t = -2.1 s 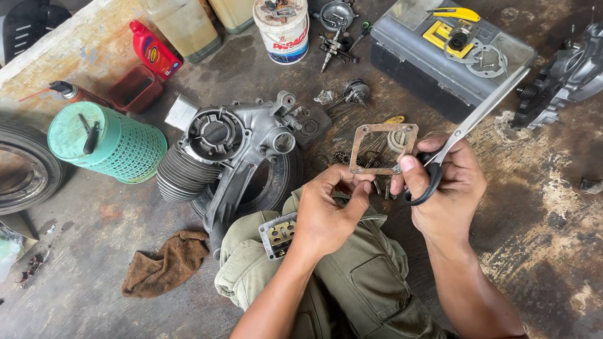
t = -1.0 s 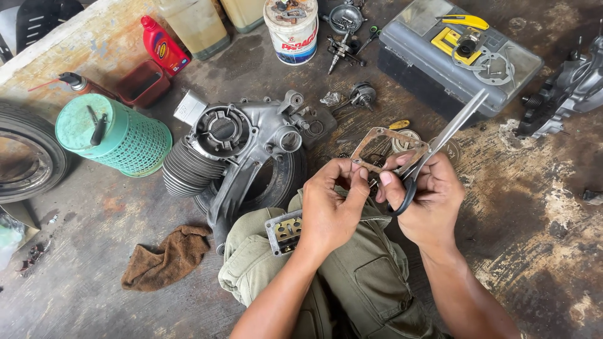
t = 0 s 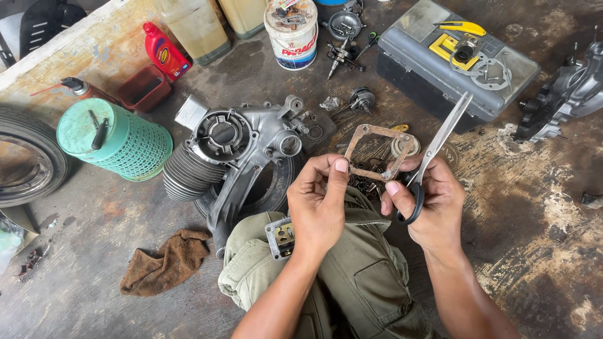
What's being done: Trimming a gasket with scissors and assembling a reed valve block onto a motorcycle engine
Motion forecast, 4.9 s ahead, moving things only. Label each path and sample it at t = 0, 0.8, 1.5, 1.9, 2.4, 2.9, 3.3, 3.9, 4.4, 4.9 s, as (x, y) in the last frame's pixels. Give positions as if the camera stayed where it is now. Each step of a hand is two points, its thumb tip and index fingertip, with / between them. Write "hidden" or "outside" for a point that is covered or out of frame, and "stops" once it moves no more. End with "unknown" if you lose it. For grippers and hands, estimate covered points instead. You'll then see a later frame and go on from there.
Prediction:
black-handled scissors: (429, 156) (421, 157) (422, 153) (415, 153) (436, 149) (423, 152) (433, 146) (429, 146) (429, 148) (450, 136)
square paper gasket: (378, 153) (363, 168) (350, 168) (351, 167) (356, 170) (362, 173) (363, 181) (361, 185) (360, 187) (378, 174)
left hand: (344, 163)/(350, 164) (377, 182)/(362, 155) (368, 177)/(355, 155) (367, 177)/(352, 161) (363, 174)/(357, 162) (347, 163)/(350, 160) (345, 165)/(352, 169) (368, 178)/(371, 170) (369, 181)/(374, 178) (365, 177)/(362, 166)
right hand: (392, 183)/(405, 169) (385, 186)/(397, 169) (387, 178)/(398, 165) (381, 177)/(396, 165) (401, 162)/(418, 148) (385, 176)/(403, 163) (392, 173)/(412, 158) (388, 174)/(408, 158) (392, 179)/(410, 159) (407, 159)/(428, 143)

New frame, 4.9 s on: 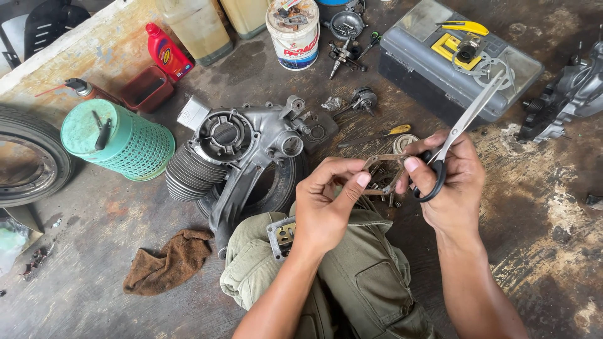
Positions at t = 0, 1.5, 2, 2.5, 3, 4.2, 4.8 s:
black-handled scissors: (453, 137) (477, 147) (455, 151) (454, 154) stops
square paper gasket: (381, 174) (382, 153) (394, 158) (390, 159) (396, 167) (378, 159) (384, 154)
left hand: (368, 178)/(365, 167) (370, 178)/(358, 171) (367, 180)/(348, 159) (378, 187)/(379, 165) (376, 187)/(383, 166) (376, 187)/(355, 136) (375, 187)/(365, 158)
right hand: (411, 160)/(432, 144) (419, 162)/(443, 155) (404, 171)/(430, 161) (411, 178)/(434, 165) (399, 178)/(426, 166) (395, 176)/(425, 167) (401, 174)/(432, 166)

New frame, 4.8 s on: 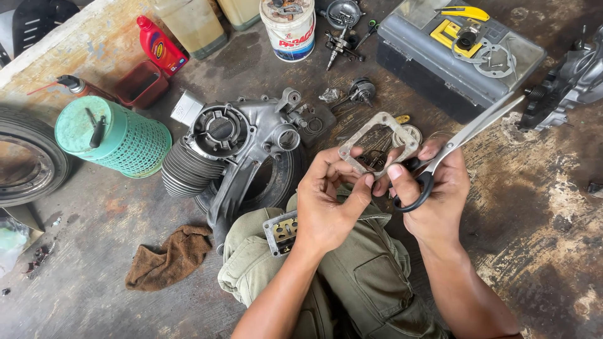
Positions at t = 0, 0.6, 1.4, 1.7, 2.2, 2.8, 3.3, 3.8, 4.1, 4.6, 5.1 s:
black-handled scissors: (449, 148) (438, 156) (463, 142) (465, 150) (441, 138) (367, 177) hidden hidden hidden hidden hidden
square paper gasket: (378, 146) (366, 155) (380, 147) (380, 143) (376, 143) (356, 142) (357, 145) (354, 144) (351, 147) (341, 139) (323, 150)
left hand: (370, 180)/(359, 151) (364, 180)/(353, 151) (362, 184)/(354, 147) (364, 174)/(357, 160) (352, 171)/(351, 160) (334, 164)/(337, 157) (336, 165)/(335, 155) (333, 163)/(333, 156) (336, 165)/(336, 159) (331, 161)/(332, 160) (301, 170)/(296, 182)
right hand: (396, 166)/(428, 157) (382, 178)/(415, 168) (410, 156)/(445, 151) (407, 159)/(435, 147) (402, 160)/(420, 122) (367, 183)/(371, 164) (357, 176)/(361, 169) (363, 170)/(362, 167) (388, 140)/(367, 134) (335, 166)/(335, 161) (322, 175)/(319, 175)

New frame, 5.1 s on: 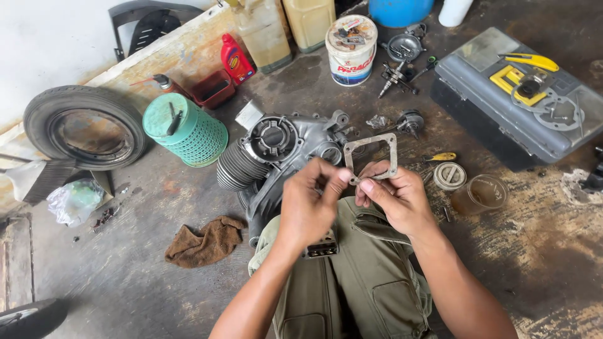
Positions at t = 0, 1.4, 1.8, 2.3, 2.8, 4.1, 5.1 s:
square paper gasket: (371, 158) (344, 168) (341, 173) (341, 176) (343, 200) (330, 226) (328, 224)
reed valve block: (321, 247) (321, 247) (321, 247) (321, 247) (321, 247) (327, 227) (324, 230)
left hand: (349, 173)/(343, 184) (325, 167)/(325, 168) (320, 166)/(323, 171) (323, 171)/(324, 174) (284, 197)/(301, 180) (326, 251)/(317, 210) (327, 248)/(317, 216)
right hand: (366, 182)/(363, 182) (367, 170)/(365, 174) (357, 199)/(360, 137) (356, 197)/(347, 148) (356, 219)/(351, 172) (347, 242)/(336, 204) (339, 240)/(332, 220)

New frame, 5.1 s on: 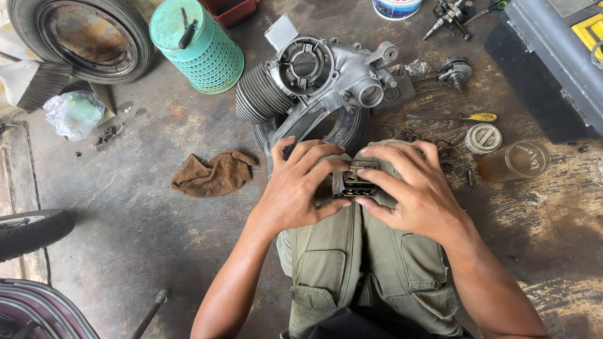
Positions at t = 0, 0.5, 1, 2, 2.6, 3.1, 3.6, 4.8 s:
square paper gasket: (354, 179) (353, 179) (352, 180) (353, 179) (366, 156) (373, 132) (371, 123) (371, 113)
reed valve block: (355, 183) (353, 181) (354, 180) (356, 181) (371, 164) (383, 143) (382, 133) (382, 117)
left hand: (348, 205)/(344, 168) (342, 200)/(341, 165) (345, 199)/(343, 167) (342, 199)/(342, 166) (344, 172)/(353, 147) (355, 155)/(357, 119) (344, 131)/(348, 115) (367, 145)/(347, 89)
right hand: (362, 198)/(359, 175) (361, 194)/(360, 168) (375, 170)/(375, 163) (381, 166)/(378, 163) (389, 148)/(389, 136) (400, 128)/(401, 110) (402, 118)/(402, 103) (397, 135)/(395, 124)

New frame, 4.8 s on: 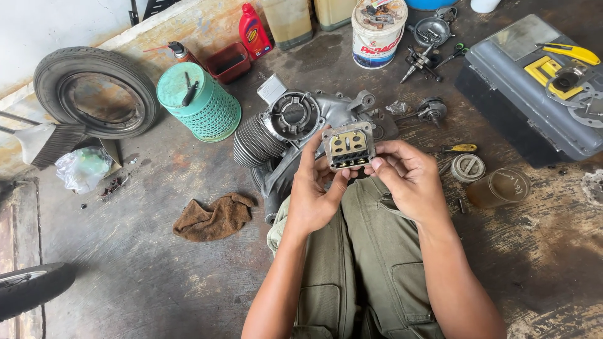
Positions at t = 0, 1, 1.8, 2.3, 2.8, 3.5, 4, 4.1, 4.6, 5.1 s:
square paper gasket: (349, 145) (356, 148) (355, 158) (357, 179) (355, 185) (360, 189) (361, 188) (359, 189) (351, 189) (353, 195)
reed valve block: (349, 147) (358, 149) (355, 172) (357, 183) (356, 190) (358, 190) (359, 187) (357, 189) (353, 190) (356, 196)
left hand: (347, 172)/(325, 126) (341, 174)/(336, 142) (330, 167)/(336, 157) (327, 181)/(340, 170) (343, 201)/(346, 174) (339, 189)/(346, 185) (337, 190)/(346, 185) (333, 189)/(342, 183) (326, 185)/(330, 178) (353, 202)/(357, 191)
right hand: (375, 163)/(372, 153) (378, 169)/(374, 155) (377, 171)/(373, 161) (379, 181)/(374, 166) (373, 188)/(369, 180) (378, 195)/(374, 184) (381, 194)/(376, 184) (378, 205)/(375, 181) (374, 192)/(373, 187) (368, 195)/(367, 192)

